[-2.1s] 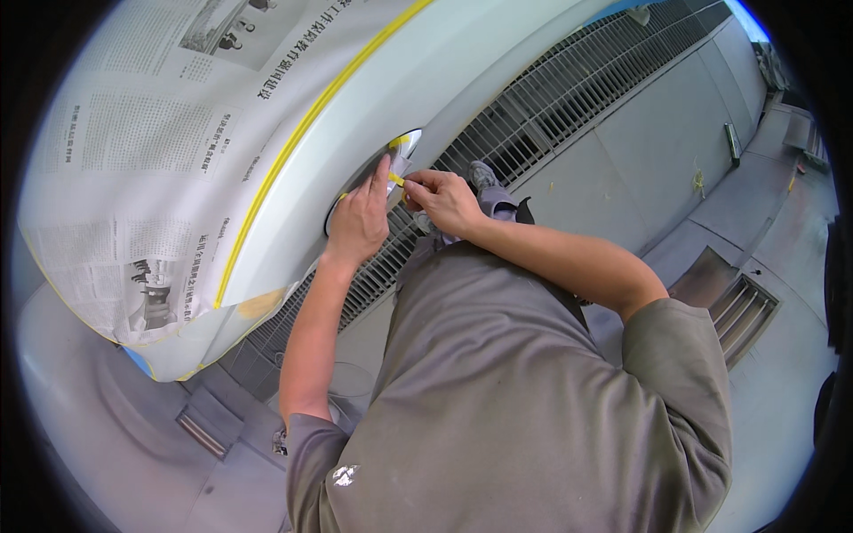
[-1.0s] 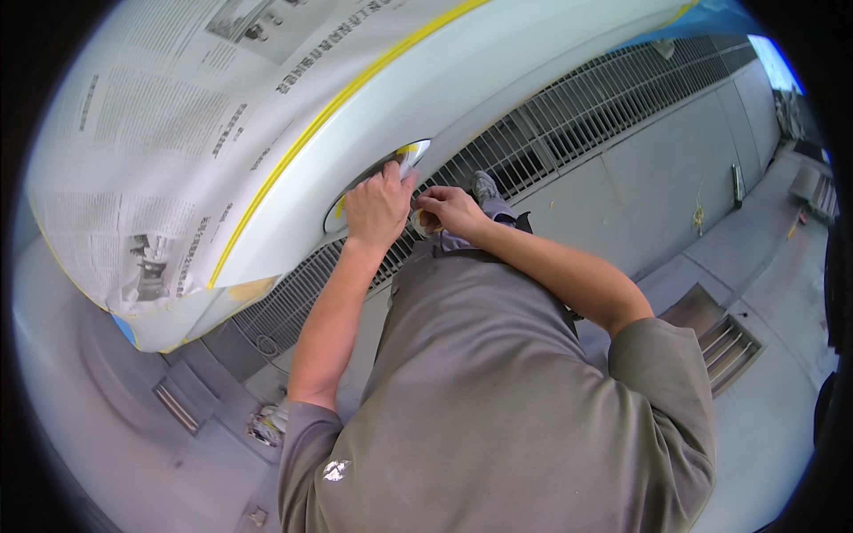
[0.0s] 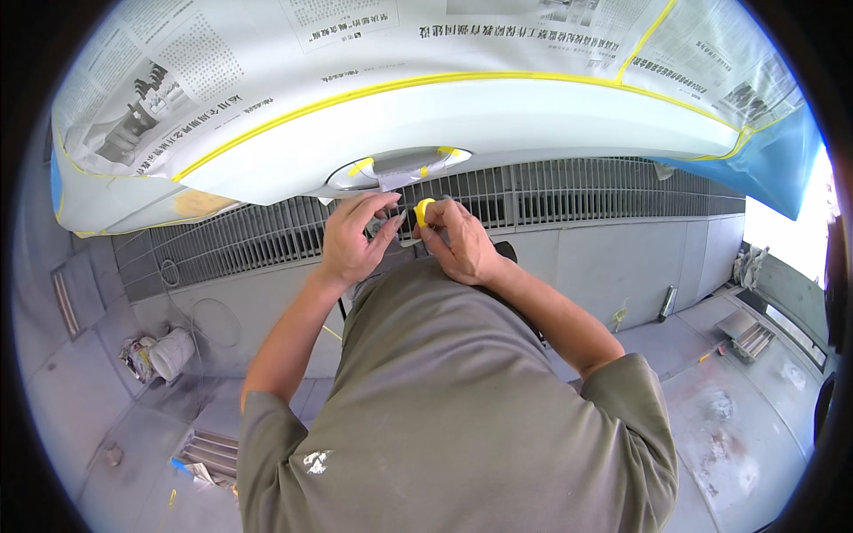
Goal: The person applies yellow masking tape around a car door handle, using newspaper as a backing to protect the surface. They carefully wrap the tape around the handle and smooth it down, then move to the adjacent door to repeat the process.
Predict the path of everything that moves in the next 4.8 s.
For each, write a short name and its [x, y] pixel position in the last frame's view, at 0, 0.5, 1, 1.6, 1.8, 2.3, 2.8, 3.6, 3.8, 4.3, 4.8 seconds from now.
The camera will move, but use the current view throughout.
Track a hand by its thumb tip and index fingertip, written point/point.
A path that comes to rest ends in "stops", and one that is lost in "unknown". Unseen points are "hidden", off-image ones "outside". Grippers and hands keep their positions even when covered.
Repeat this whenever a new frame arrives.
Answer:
yellow masking tape roll: [425, 213] [401, 213] [391, 211] [392, 211] [387, 204] [408, 228] [453, 231] [519, 231] [519, 200] [470, 170] [476, 166]
left hand: [394, 219]/[393, 207] [383, 180]/[384, 176] [379, 193]/[383, 172] [377, 192]/[384, 171] [381, 193]/[384, 174] [408, 190]/[411, 160] [440, 178]/[424, 165] [454, 208]/[458, 212] [457, 204]/[460, 197] [448, 197]/[439, 164] [447, 204]/[442, 178]
right hand: [424, 231]/[431, 218] [397, 203]/[394, 201] [393, 196]/[387, 198] [393, 195]/[389, 199] [387, 185]/[381, 187] [411, 204]/[405, 211] [448, 217]/[441, 218] [514, 239]/[507, 218] [514, 209]/[504, 189] [468, 171]/[457, 160] [472, 172]/[461, 159]

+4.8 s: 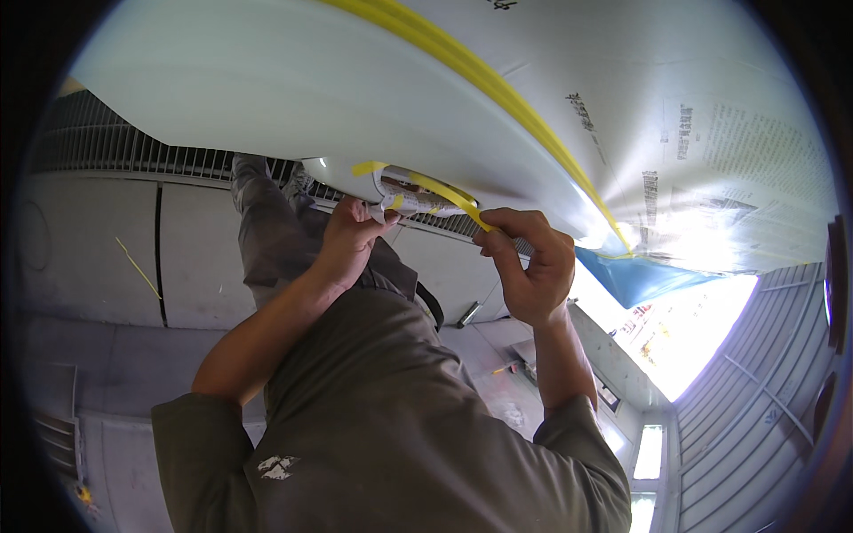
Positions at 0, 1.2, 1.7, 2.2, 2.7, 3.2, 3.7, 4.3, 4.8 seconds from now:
yellow masking tape roll: [496, 239] [501, 237] [467, 254] [443, 279] [495, 269] [487, 240] [492, 242] [518, 236] [490, 217]
left hand: [391, 220]/[396, 184] [430, 222]/[425, 208] [456, 203]/[446, 184] [448, 222]/[444, 197] [460, 201]/[449, 188] [448, 208]/[446, 181] [437, 202]/[449, 174] [392, 195]/[402, 181] [415, 197]/[426, 164]
right hand: [485, 238]/[483, 219] [500, 238]/[498, 219] [472, 255]/[471, 238] [447, 274]/[441, 260] [488, 264]/[485, 215] [486, 237]/[464, 171] [488, 241]/[465, 180] [497, 229]/[509, 224] [462, 205]/[477, 192]

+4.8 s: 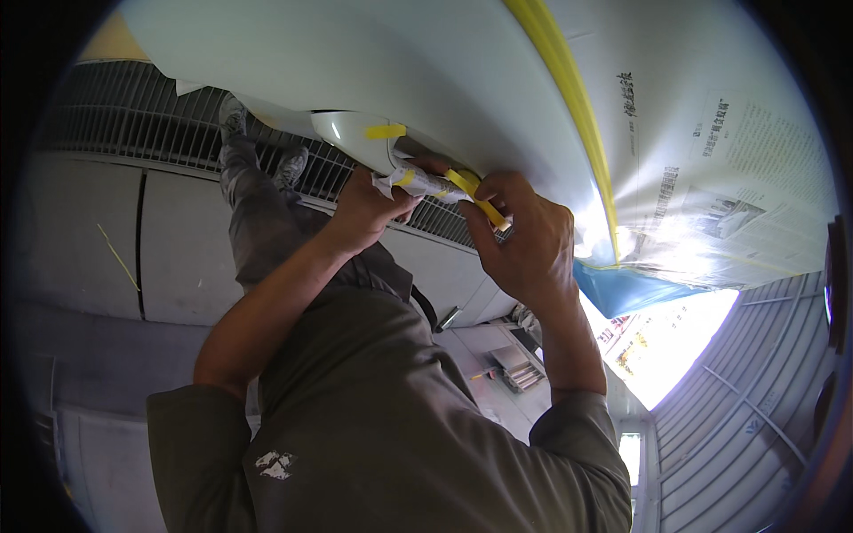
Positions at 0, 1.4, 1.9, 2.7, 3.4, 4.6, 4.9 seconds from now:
yellow masking tape roll: [498, 221] [511, 210] [494, 225] [419, 285] [412, 279] [473, 254] [448, 274]
left hand: [418, 196]/[431, 162] [435, 203]/[434, 183] [432, 205]/[430, 196] [435, 205]/[432, 185] [434, 203]/[434, 189] [446, 227]/[432, 227] [431, 217]/[426, 219]
right hand: [470, 207]/[487, 194] [499, 208]/[504, 201] [494, 225]/[499, 211] [428, 265]/[423, 257] [414, 273]/[407, 261] [476, 257]/[469, 180] [445, 274]/[457, 210]

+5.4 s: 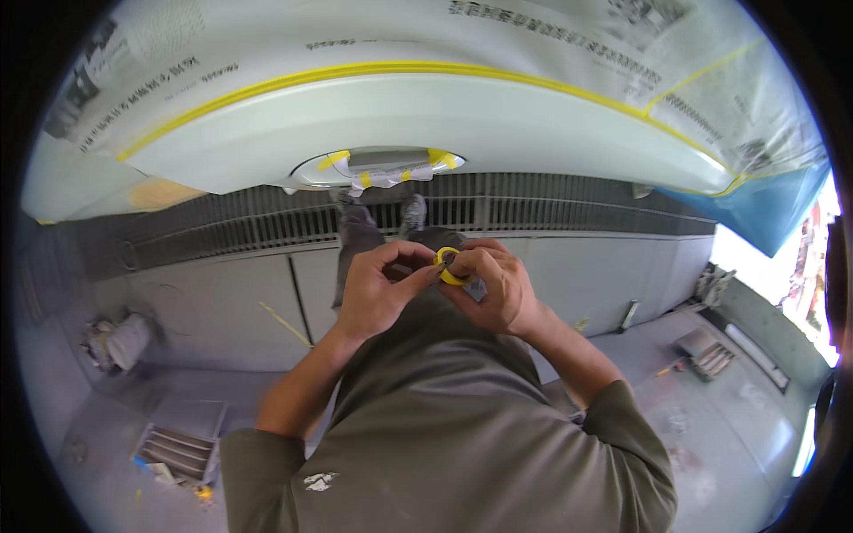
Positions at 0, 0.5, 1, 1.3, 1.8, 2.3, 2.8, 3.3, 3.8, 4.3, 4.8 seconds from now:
yellow masking tape roll: [450, 265] [413, 276] [396, 251] [407, 238] [371, 224] [353, 220] [341, 226] [344, 226] [342, 251] [367, 241] [374, 246]
yellow tape strip: hidden hidden [373, 254] [354, 248] [339, 174] [335, 179] [331, 184] [327, 189] [325, 194] [338, 182] [338, 182]
left hand: [436, 273]/[433, 255] [393, 283]/[385, 275] [344, 261]/[338, 259] [313, 243]/[306, 241] [317, 188]/[310, 189] [322, 190]/[314, 188] [323, 184]/[325, 182] [313, 191]/[317, 192] [318, 213]/[311, 211] [340, 250]/[341, 221] [343, 251]/[339, 244]
right hand: [445, 289]/[456, 269] [408, 308]/[425, 282] [394, 258]/[387, 242] [394, 232]/[385, 236] [368, 200]/[362, 205] [365, 181]/[350, 185] [340, 191]/[327, 185] [337, 195]/[328, 188] [328, 231]/[318, 237] [383, 284]/[375, 286] [380, 275]/[372, 266]

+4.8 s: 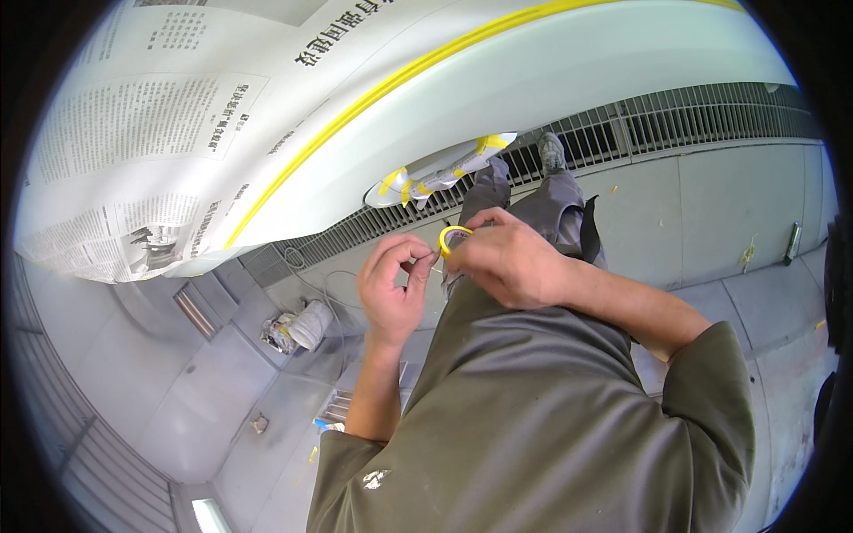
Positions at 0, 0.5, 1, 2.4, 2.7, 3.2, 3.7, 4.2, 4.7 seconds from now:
yellow masking tape roll: [457, 244] [463, 229] [456, 208] [430, 216] [427, 235] [444, 240] [441, 242] [470, 222] [438, 201]
yellow tape strip: hidden [436, 235] [416, 175] [405, 186] [406, 188] [404, 186] [404, 186] hidden hidden
yellow tape strip: hidden hidden hidden hidden hidden hidden hidden [396, 210] [404, 174]
left hand: [432, 253]/[424, 250] [400, 244]/[390, 248] [396, 198]/[391, 192] [394, 203]/[385, 203] [397, 221]/[388, 190] [418, 253]/[412, 229] [417, 256]/[412, 256] [375, 240]/[370, 233] [397, 200]/[389, 183]
right hand: [469, 270]/[457, 265] [463, 215]/[462, 220] [447, 182]/[437, 188] [427, 180]/[415, 187] [405, 210]/[402, 220] [462, 273]/[449, 278] [450, 258]/[436, 244] [455, 212]/[446, 211] [434, 172]/[416, 171]

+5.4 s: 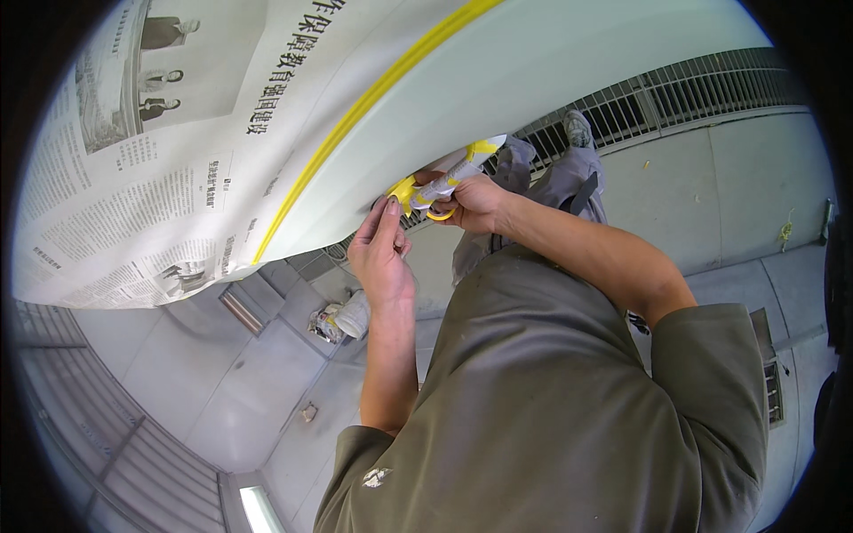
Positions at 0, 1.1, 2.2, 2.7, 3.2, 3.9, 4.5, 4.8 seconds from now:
yellow masking tape roll: [441, 208] [440, 212] [447, 229] [402, 243] [419, 255] [446, 276] [445, 284] [473, 294]
left hand: [389, 204]/[390, 193] [389, 209]/[384, 214] [413, 234]/[372, 197] [426, 230]/[404, 207] [436, 227]/[401, 192] [432, 268]/[434, 246] [453, 300]/[433, 291] [483, 307]/[462, 308]
right hand: [425, 178]/[410, 179] [419, 195]/[412, 195] [430, 237]/[415, 217] [372, 239]/[395, 179] [403, 240]/[422, 195] [446, 293]/[439, 278] [467, 301]/[447, 304] [495, 311]/[479, 315]

